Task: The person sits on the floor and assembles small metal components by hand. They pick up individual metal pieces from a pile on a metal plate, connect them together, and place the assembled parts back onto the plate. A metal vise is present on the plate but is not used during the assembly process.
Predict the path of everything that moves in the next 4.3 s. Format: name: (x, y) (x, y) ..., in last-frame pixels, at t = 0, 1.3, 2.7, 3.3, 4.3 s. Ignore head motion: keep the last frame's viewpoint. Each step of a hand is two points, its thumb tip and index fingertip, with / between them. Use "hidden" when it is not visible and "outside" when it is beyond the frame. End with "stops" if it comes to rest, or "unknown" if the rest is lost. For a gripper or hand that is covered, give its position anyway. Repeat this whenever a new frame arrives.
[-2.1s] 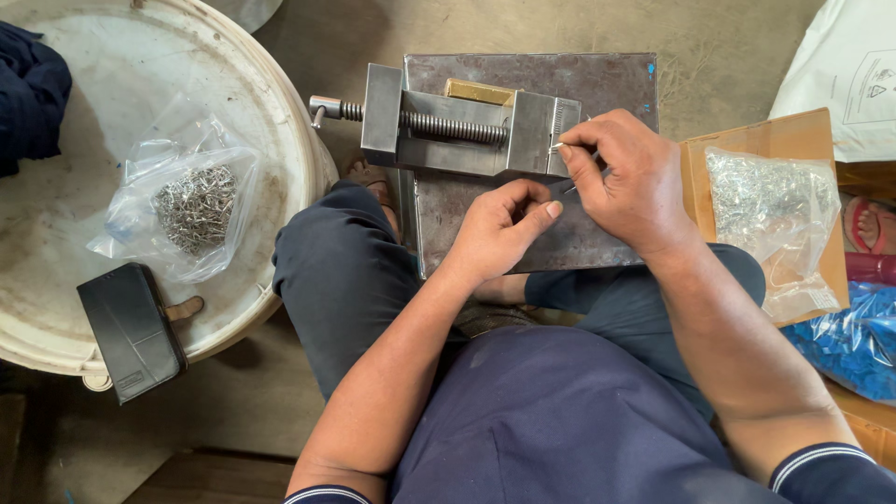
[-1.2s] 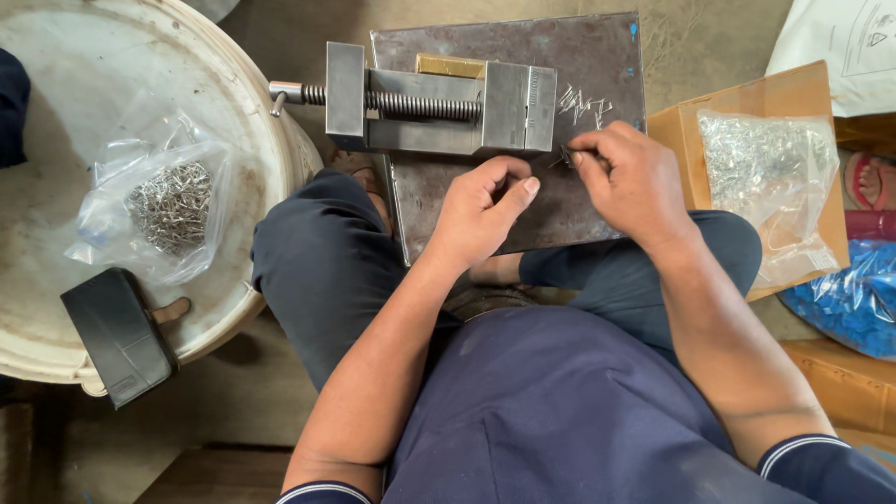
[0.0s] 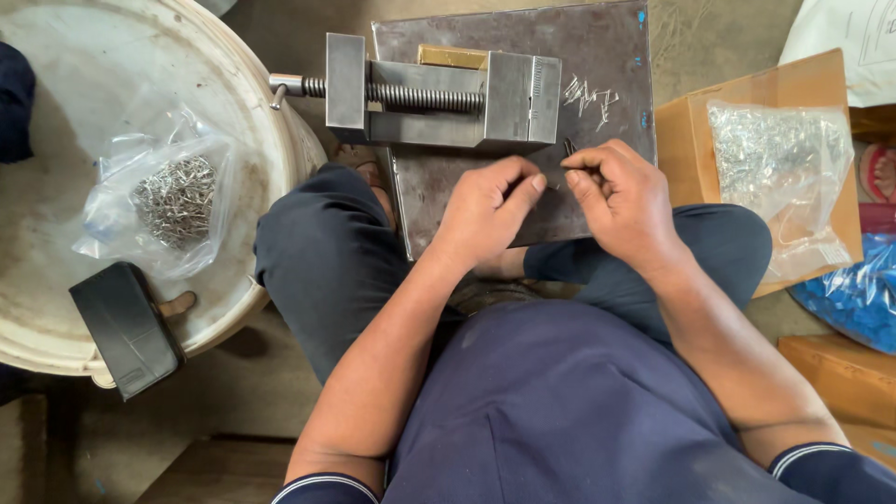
thin metal pin: (566, 169) (548, 184) (559, 187) (547, 180) (525, 119)
left hand: (538, 180)/(536, 180) (540, 184)/(534, 172) (555, 194)/(553, 195) (542, 186)/(540, 199) (542, 176)/(543, 171)
right hand: (572, 175)/(572, 163) (556, 188)/(560, 182) (565, 189)/(563, 204) (560, 187)/(554, 175) (536, 128)/(535, 116)

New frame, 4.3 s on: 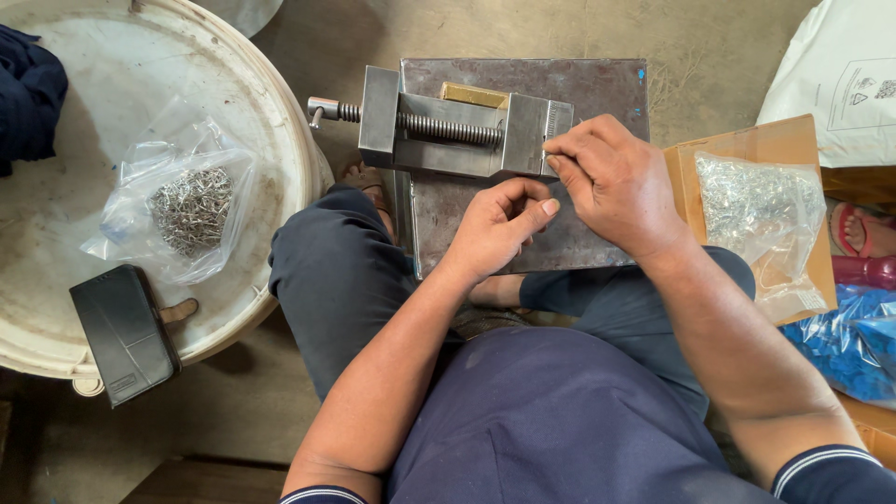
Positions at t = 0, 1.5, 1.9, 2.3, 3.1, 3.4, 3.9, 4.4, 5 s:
thin metal pin: hidden (595, 199) (569, 217) (558, 201) hidden hidden hidden hidden hidden
left hand: (557, 203)/(556, 200) (560, 213)/(557, 196) (562, 213)/(556, 221) (551, 197)/(551, 213) stops
right hand: (555, 160)/(555, 149) (613, 200)/(607, 205) (584, 211)/(579, 220) (561, 207)/(564, 202) (577, 154)/(574, 144) (606, 179)/(607, 168) (588, 180)/(601, 179) (577, 191)/(588, 195) (585, 206)/(586, 195)

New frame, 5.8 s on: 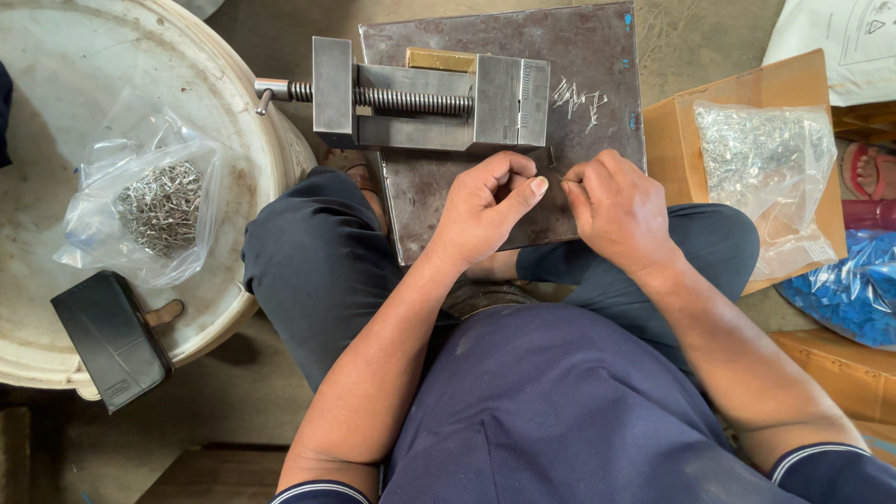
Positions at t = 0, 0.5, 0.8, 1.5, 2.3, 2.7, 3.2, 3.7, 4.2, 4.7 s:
thin metal pin: (559, 176) (559, 195) (550, 192) (531, 134) hidden hidden hidden hidden hidden hidden
thin metal pin: hidden hidden hidden hidden hidden (551, 163) (556, 180) (548, 182) (544, 144) (520, 140)
right hand: (566, 187)/(574, 185) (567, 199)/(565, 206) (562, 191)/(552, 202) (542, 133)/(548, 126) (568, 137)/(573, 128) (553, 173)/(559, 166) (569, 172)/(564, 178) (563, 178)/(555, 180) (554, 147)/(560, 139) (532, 142)/(533, 134)

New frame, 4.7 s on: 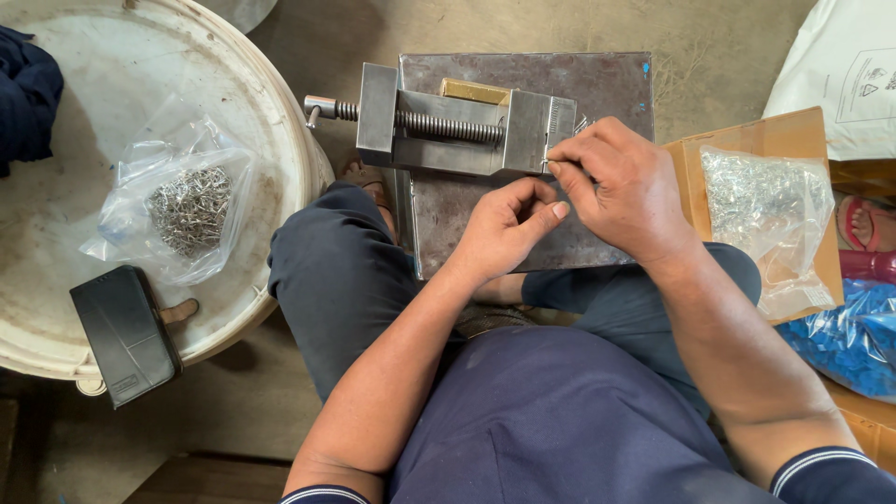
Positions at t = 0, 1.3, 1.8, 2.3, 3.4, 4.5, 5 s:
thin metal pin: hidden hidden hidden (572, 206) (570, 208) (556, 164) (552, 156)
small pile of metal pins: (582, 123) (582, 123) (586, 185) (595, 181) stops
left hand: (568, 207)/(560, 209) (559, 206)/(552, 207) (561, 207)/(554, 209) (564, 210)/(556, 209) (568, 216)/(566, 191) (563, 206)/(555, 211) (568, 212)/(557, 214)
right hand: (557, 165)/(558, 157) (644, 188)/(644, 176) (586, 201)/(588, 180) (583, 209)/(585, 204) (591, 206)/(582, 209) (570, 164)/(576, 158) (562, 154)/(567, 151)

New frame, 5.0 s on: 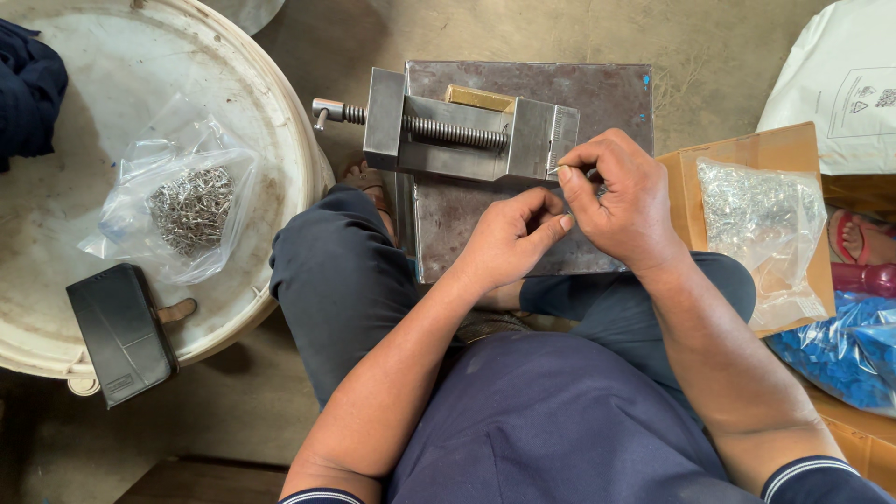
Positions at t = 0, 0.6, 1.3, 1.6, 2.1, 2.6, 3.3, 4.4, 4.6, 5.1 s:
thin metal pin: (554, 168) (554, 164) (554, 162) (547, 164) (600, 190) (589, 211) (583, 215) (570, 220) (572, 217) (564, 165)
right hand: (564, 167)/(569, 164) (564, 163)/(571, 159) (564, 160)/(571, 159) (558, 164)/(558, 156) (612, 197)/(613, 188) (594, 216)/(596, 206) (593, 221)/(596, 212) (576, 230)/(576, 217) (573, 223)/(575, 214) (577, 164)/(582, 159)

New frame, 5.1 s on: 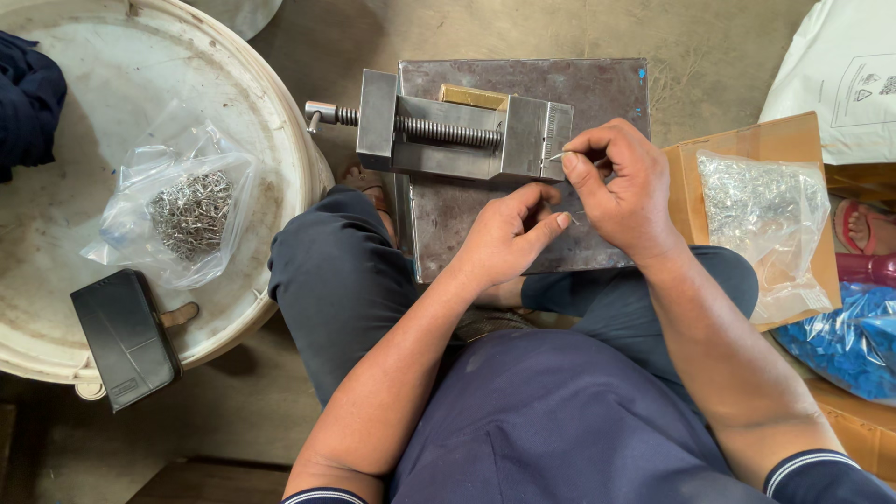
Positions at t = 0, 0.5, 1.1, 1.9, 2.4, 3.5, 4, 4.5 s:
thin metal pin: (556, 157) (543, 162) (581, 208) (575, 215) (567, 212) (573, 200) stops
right hand: (568, 155)/(574, 151) (554, 161)/(557, 156) (597, 215)/(598, 204) (581, 218)/(583, 214) (580, 211)/(573, 213) (588, 199)/(586, 193) (585, 197)/(584, 188) (585, 192)/(585, 186)

